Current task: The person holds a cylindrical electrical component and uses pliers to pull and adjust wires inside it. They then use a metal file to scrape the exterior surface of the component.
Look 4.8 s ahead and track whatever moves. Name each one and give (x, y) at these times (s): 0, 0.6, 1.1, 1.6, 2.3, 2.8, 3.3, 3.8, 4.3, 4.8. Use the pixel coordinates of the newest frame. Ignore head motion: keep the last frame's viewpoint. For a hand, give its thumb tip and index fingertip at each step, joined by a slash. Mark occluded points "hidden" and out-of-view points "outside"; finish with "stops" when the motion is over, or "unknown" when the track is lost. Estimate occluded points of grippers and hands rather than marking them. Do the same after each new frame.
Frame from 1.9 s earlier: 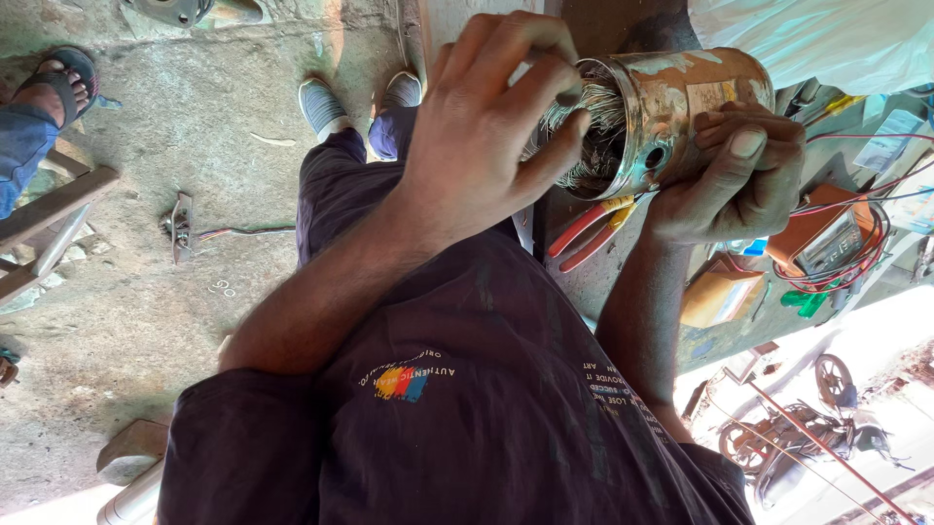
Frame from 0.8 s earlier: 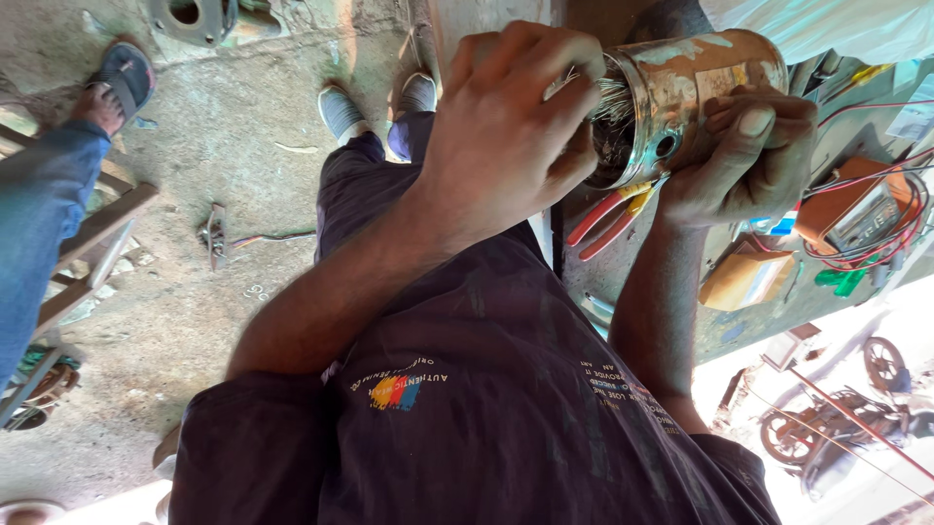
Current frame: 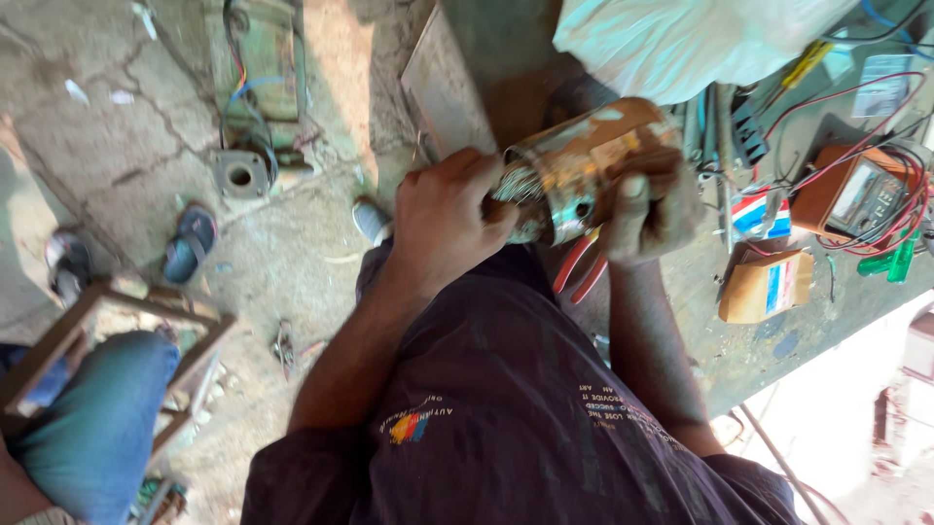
rusty cylindrical motor housing with wire windings: (591, 171) (588, 170) (581, 168) (582, 165) (584, 162) (580, 163) (574, 162) (570, 161) (571, 166) (569, 169)
left hand: (503, 200)/(494, 181) (381, 193)/(394, 188) (461, 193)/(459, 173) (465, 200)/(462, 181) (490, 213)/(490, 145) (496, 205)/(481, 142) (492, 270)/(500, 195) (505, 289)/(495, 212) (499, 291)/(496, 207) (486, 252)/(482, 209)
right hand: (640, 175)/(626, 189) (629, 164)/(615, 181) (625, 163)/(612, 183) (628, 161)/(612, 181) (629, 157)/(616, 178) (626, 155)/(614, 176) (621, 157)/(611, 178) (617, 150)/(607, 173) stops

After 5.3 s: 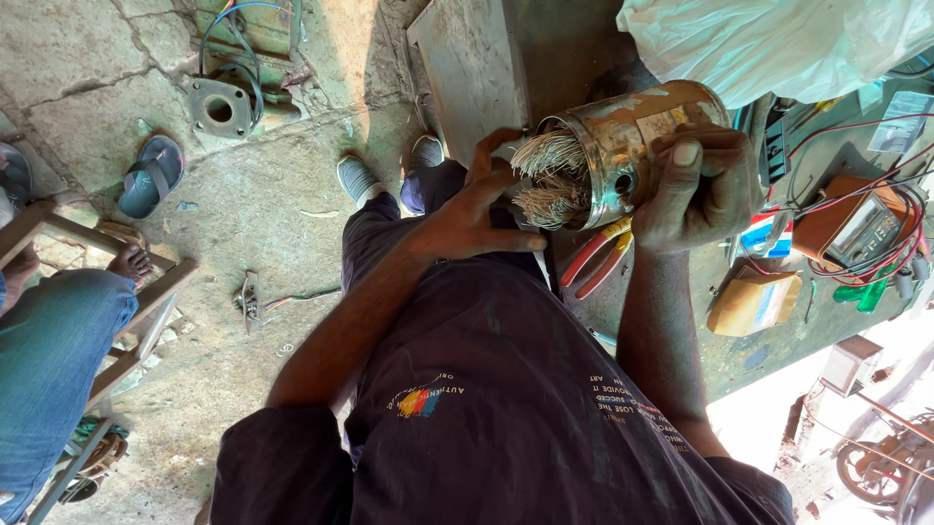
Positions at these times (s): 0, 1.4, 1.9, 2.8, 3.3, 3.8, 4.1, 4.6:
left hand: (537, 248)/(542, 177) (502, 170)/(499, 123) (535, 182)/(553, 99) (532, 152)/(554, 95) (535, 186)/(558, 98) (539, 186)/(557, 92) (529, 154)/(557, 94) (514, 130)/(555, 100)

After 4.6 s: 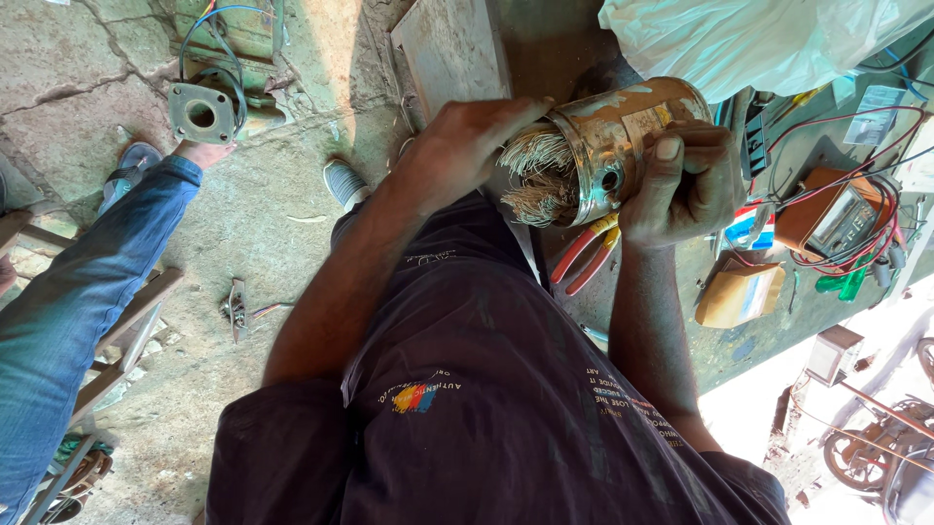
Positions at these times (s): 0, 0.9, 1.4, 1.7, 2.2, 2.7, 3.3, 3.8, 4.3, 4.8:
left hand: (502, 130)/(544, 100) (510, 137)/(542, 91) (523, 136)/(538, 111) (543, 196)/(580, 72) (568, 145)/(601, 102) (550, 145)/(597, 124) (569, 189)/(594, 108) (565, 143)/(598, 108) (563, 153)/(600, 117) (569, 171)/(594, 107)

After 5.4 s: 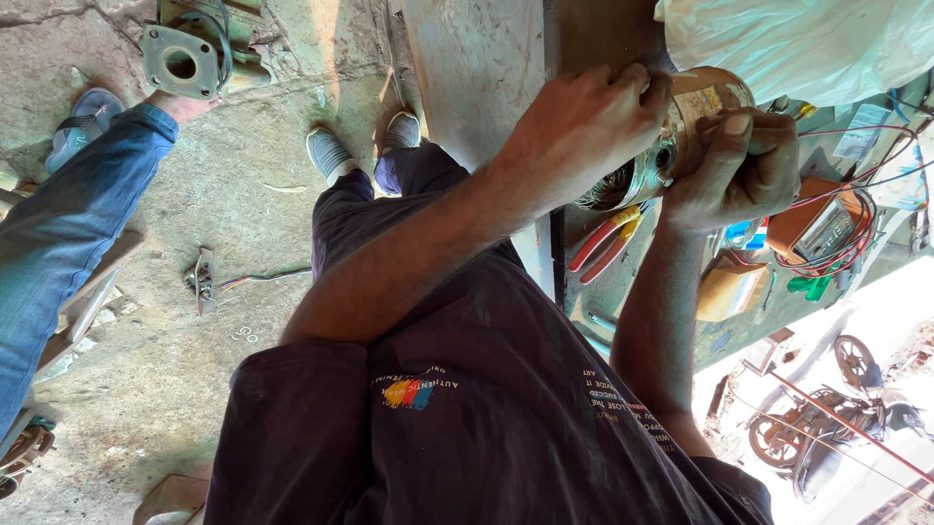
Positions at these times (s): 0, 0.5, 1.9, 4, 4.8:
rusty cylindrical motor housing with wire windings: (665, 137) (662, 135) (688, 142) (707, 46) (690, 99)
left hand: (620, 109)/(644, 67) (622, 116)/(644, 96) (689, 152)/(713, 100) (719, 102)/(766, 37) (716, 129)/(762, 81)
right hand: (748, 116)/(721, 141) (748, 117)/(722, 142) (775, 140)/(738, 135) (774, 54)/(795, 30) (801, 78)/(758, 78)

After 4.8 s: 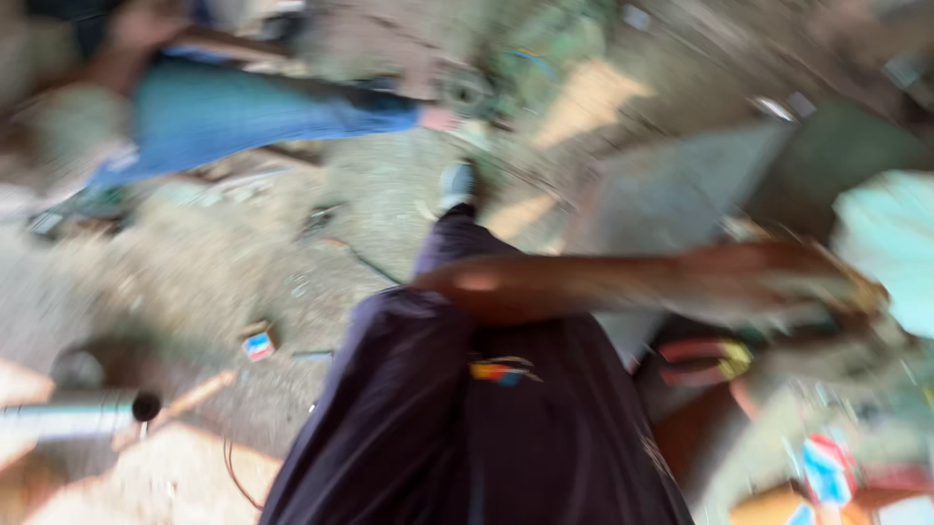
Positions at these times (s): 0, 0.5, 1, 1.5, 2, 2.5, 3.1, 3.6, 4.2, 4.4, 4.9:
rusty cylindrical motor housing with wire windings: (806, 284) (817, 308) (817, 313) (853, 338) (829, 321) (810, 306) (776, 332) (796, 305) (803, 311) stops
left hand: (816, 313)/(868, 295) (761, 350)/(821, 294) (782, 338)/(812, 329) (782, 372)/(812, 356) (551, 99)/(553, 53) outside (750, 49)/outside (746, 303)/(795, 285) (772, 316)/(792, 311) (772, 315)/(795, 297) (777, 308)/(808, 293)
right hand: (895, 312)/(860, 305) (893, 347)/(844, 345) (884, 351)/(839, 343) (867, 369)/(886, 372) unknown

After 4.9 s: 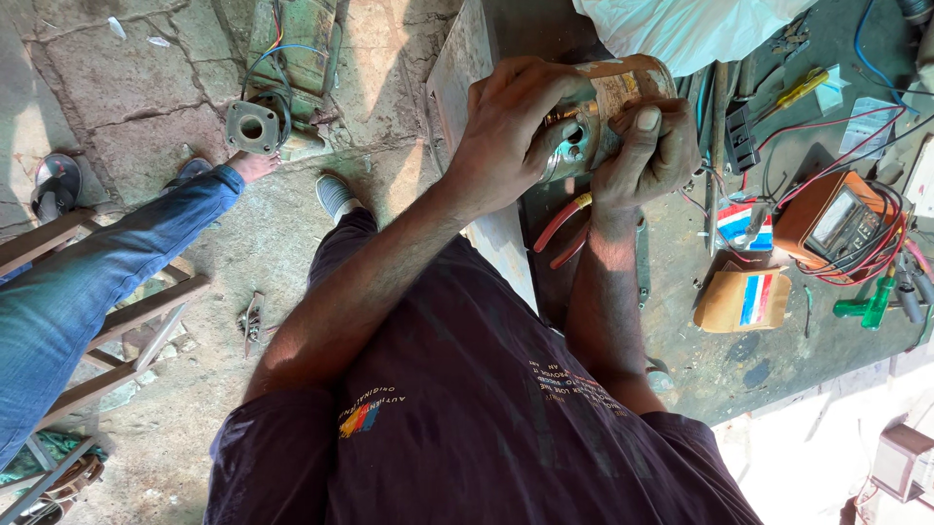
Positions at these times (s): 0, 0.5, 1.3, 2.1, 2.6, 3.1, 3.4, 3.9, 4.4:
rusty cylindrical motor housing with wire windings: (595, 112) (599, 118) (629, 121) (617, 117) (609, 120) stops
red and yellow handled pliers: (568, 222) (568, 222) (568, 222) (697, 226) (630, 183) (626, 181) (626, 187) (626, 193) (623, 185)
left hand: (574, 127)/(582, 95) (577, 135)/(581, 109) (595, 129)/(602, 111) (583, 125)/(593, 111) stops
right hand: (655, 108)/(628, 124) (658, 113)/(631, 128) (574, 220)/(653, 183) (676, 233)/(680, 210) (645, 216)/(636, 198) (634, 214)/(628, 200) (633, 213)/(622, 221) (636, 227)/(621, 207) (623, 211)/(615, 199)

